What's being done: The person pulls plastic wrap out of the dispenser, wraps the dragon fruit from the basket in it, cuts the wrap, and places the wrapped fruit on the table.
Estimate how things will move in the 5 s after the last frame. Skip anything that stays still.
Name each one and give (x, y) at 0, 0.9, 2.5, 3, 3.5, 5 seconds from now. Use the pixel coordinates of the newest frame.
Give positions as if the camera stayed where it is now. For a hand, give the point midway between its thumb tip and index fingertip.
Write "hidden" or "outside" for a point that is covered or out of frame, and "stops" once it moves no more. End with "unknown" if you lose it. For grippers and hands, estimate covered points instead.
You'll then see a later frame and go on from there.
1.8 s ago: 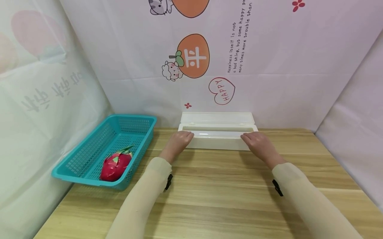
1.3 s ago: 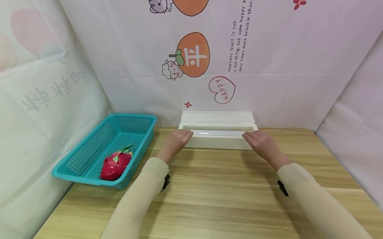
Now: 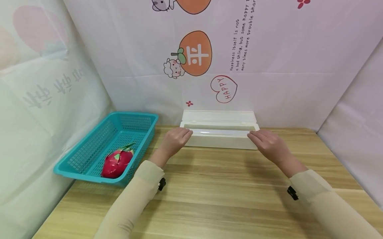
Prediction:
clear plastic wrap: (220, 132) (221, 132) (225, 131) (227, 131) (228, 133) (227, 152)
left hand: (193, 131) (192, 130) (188, 125) (186, 124) (186, 126) (191, 155)
right hand: (255, 134) (261, 133) (281, 129) unknown

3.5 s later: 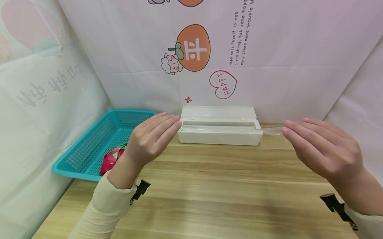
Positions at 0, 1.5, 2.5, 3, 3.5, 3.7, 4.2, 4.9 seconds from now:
clear plastic wrap: (226, 130) (226, 149) (221, 165) (220, 173) stops
left hand: (184, 124) (188, 153) (191, 182) (192, 198) (193, 204) (192, 205) (191, 205) (189, 206)

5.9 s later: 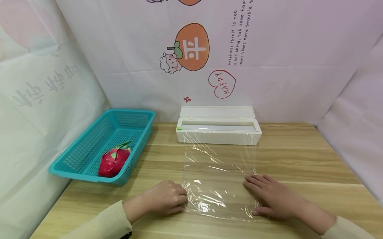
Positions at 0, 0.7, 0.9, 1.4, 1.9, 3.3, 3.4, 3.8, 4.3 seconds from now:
left hand: (188, 205) (187, 200) (183, 195) (174, 188) (158, 170) (126, 152) stops

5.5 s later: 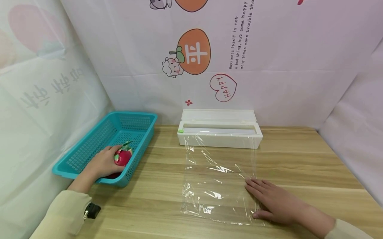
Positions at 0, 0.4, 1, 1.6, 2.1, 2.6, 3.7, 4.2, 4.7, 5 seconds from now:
red dragon fruit with green leaves: (119, 160) (117, 153) (116, 145) (115, 141) (118, 137) (128, 133) (170, 142) (189, 151) (204, 155) (212, 158)
left hand: (129, 156) (127, 151) (127, 148) (126, 143) (129, 140) (139, 137) (181, 148) (199, 157) (213, 163) (222, 166)

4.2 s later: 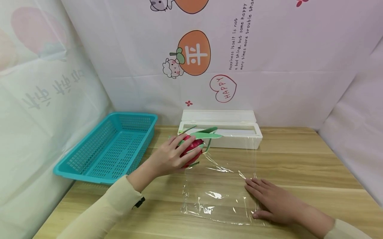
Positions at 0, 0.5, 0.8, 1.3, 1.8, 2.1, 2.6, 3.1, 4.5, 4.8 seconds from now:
red dragon fruit with green leaves: (189, 151) (204, 155) (212, 158) (220, 161) (220, 161) stops
left hand: (199, 157) (213, 163) (222, 166) (231, 166) (231, 168) (230, 169) (231, 170) (231, 170) (233, 172) (233, 173)

